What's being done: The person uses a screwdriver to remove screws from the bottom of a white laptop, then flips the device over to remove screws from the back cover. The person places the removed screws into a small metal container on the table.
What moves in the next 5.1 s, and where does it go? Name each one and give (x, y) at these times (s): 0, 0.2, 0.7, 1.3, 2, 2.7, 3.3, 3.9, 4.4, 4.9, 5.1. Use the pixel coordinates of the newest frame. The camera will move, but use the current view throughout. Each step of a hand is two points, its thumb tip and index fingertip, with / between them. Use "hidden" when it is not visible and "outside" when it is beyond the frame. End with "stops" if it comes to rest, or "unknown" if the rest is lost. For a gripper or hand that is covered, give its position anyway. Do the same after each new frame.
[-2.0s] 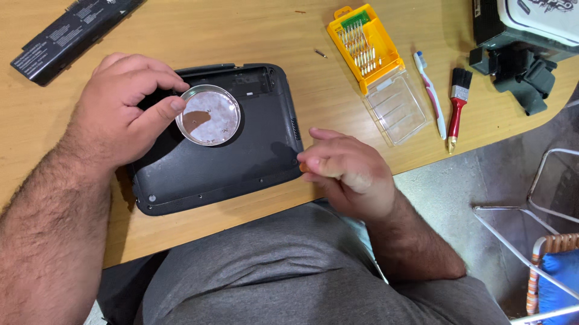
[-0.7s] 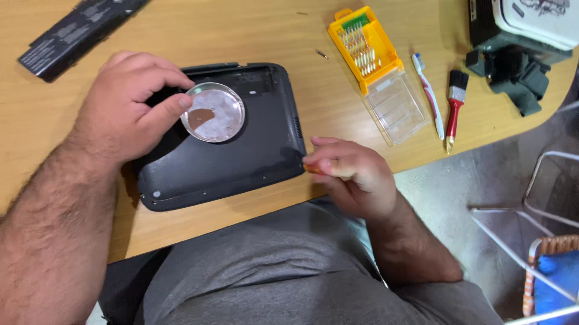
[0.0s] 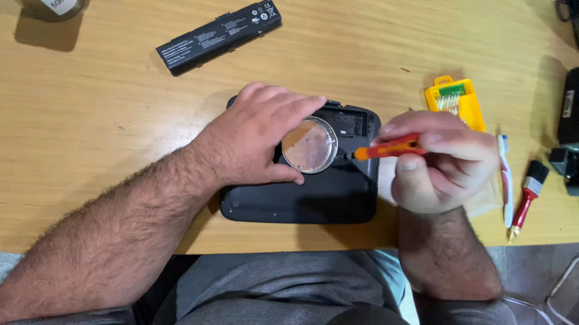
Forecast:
red and orange screwdriver: (387, 149) (380, 141) (384, 141) (359, 135) (359, 137) (359, 146) (352, 160) (323, 214) (227, 225) (223, 223) (219, 223)
small round metal container: (308, 145) (311, 145) (302, 133) (311, 146) stops
left hand: (298, 188)/(323, 103) (296, 182)/(328, 105) (293, 167)/(312, 91) (290, 182)/(307, 104) (299, 163)/(314, 128) (308, 153)/(303, 150) (306, 160)/(308, 155) (200, 161)/(211, 142) (208, 228)/(208, 213) stops
right hand: (409, 156)/(432, 142) (399, 145)/(414, 133) (405, 143)/(422, 137) (372, 142)/(384, 135) (379, 144)/(394, 136) (382, 154)/(398, 144) (365, 177)/(375, 158) (342, 238)/(351, 219) (242, 233)/(234, 220) (234, 230)/(227, 218) (230, 230)/(222, 221)

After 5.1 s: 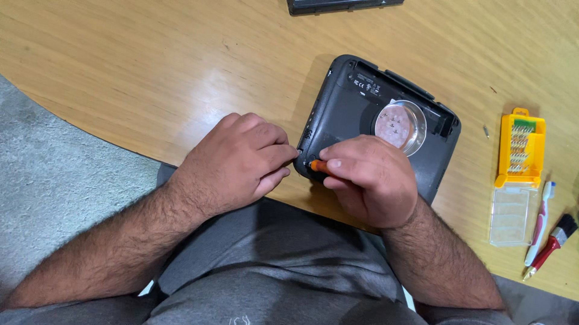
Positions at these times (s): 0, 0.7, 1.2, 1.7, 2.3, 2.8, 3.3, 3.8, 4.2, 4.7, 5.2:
left hand: (285, 171)/(292, 156) (295, 173)/(294, 158) (333, 173)/(322, 165) (325, 167)/(319, 158) (323, 172)/(336, 160) (320, 172)/(341, 159) (322, 167)/(314, 167) (328, 168)/(327, 169) (327, 164)/(321, 160) (335, 165)/(329, 166) (332, 164)/(325, 165)
right hand: (328, 177)/(332, 165) (323, 187)/(330, 167) (330, 173)/(339, 169) (321, 181)/(328, 172) (324, 184)/(327, 181) (316, 177)/(326, 176) (317, 170)/(322, 160) (317, 171)/(324, 165) (320, 171)/(330, 165) (323, 173)/(326, 165) (320, 175)/(325, 166)

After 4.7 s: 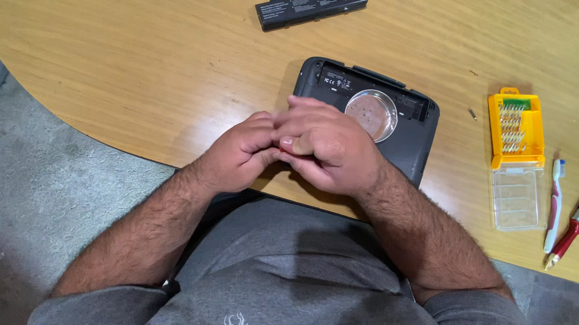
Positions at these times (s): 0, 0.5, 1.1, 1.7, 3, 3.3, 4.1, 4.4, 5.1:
left hand: (294, 149)/(293, 153) (293, 150)/(291, 153) (296, 169)/(290, 155) (295, 162)/(290, 149) (298, 166)/(292, 151) (297, 155)/(293, 152) (298, 163)/(288, 146) (296, 153)/(291, 154) (293, 153)/(292, 154)

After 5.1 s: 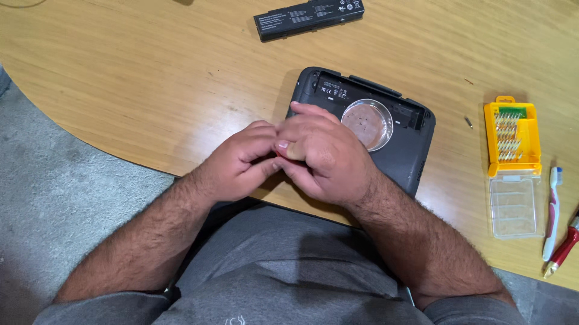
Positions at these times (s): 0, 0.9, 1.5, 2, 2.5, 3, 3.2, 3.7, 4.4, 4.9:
red and orange screwdriver: (280, 154) (284, 158) (283, 154) (295, 161) (423, 137) (401, 150) (390, 153) (389, 155) (397, 166) (380, 170)
left hand: (290, 161)/(289, 162) (281, 155)/(287, 141) (281, 151)/(288, 154) (298, 179)/(298, 155) (272, 152)/(287, 147) (308, 172)/(314, 148) (335, 179)/(332, 158) (334, 170)/(331, 165) (334, 177)/(335, 174) (332, 188)/(334, 164)
right hand: (273, 159)/(275, 149) (274, 166)/(280, 151) (274, 162)/(277, 146) (290, 166)/(290, 152) (419, 143)/(463, 124) (407, 158)/(445, 139) (391, 162)/(428, 142) (387, 164)/(424, 144) (398, 175)/(442, 156) (378, 181)/(410, 161)

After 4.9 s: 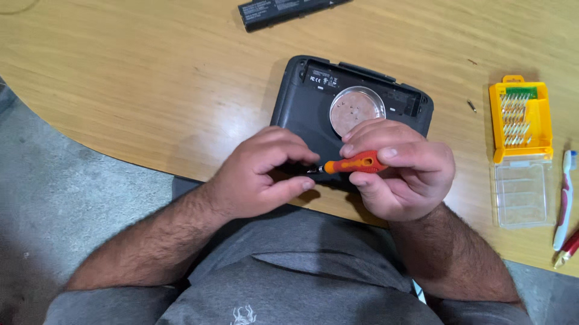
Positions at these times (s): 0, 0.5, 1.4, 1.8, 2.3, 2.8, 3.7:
red and orange screwdriver: (354, 164) (327, 168) (316, 171) (315, 171) (313, 173) (313, 174) (311, 181)
left hand: (313, 182)/(316, 158) (268, 163)/(269, 146) (272, 166)/(271, 150) stops
right hand: (354, 175)/(383, 154) (327, 180)/(340, 163) (316, 182)/(323, 170) (315, 181)/(323, 169) (313, 184)/(320, 173) (313, 186)/(321, 176) (302, 191)/(313, 188)

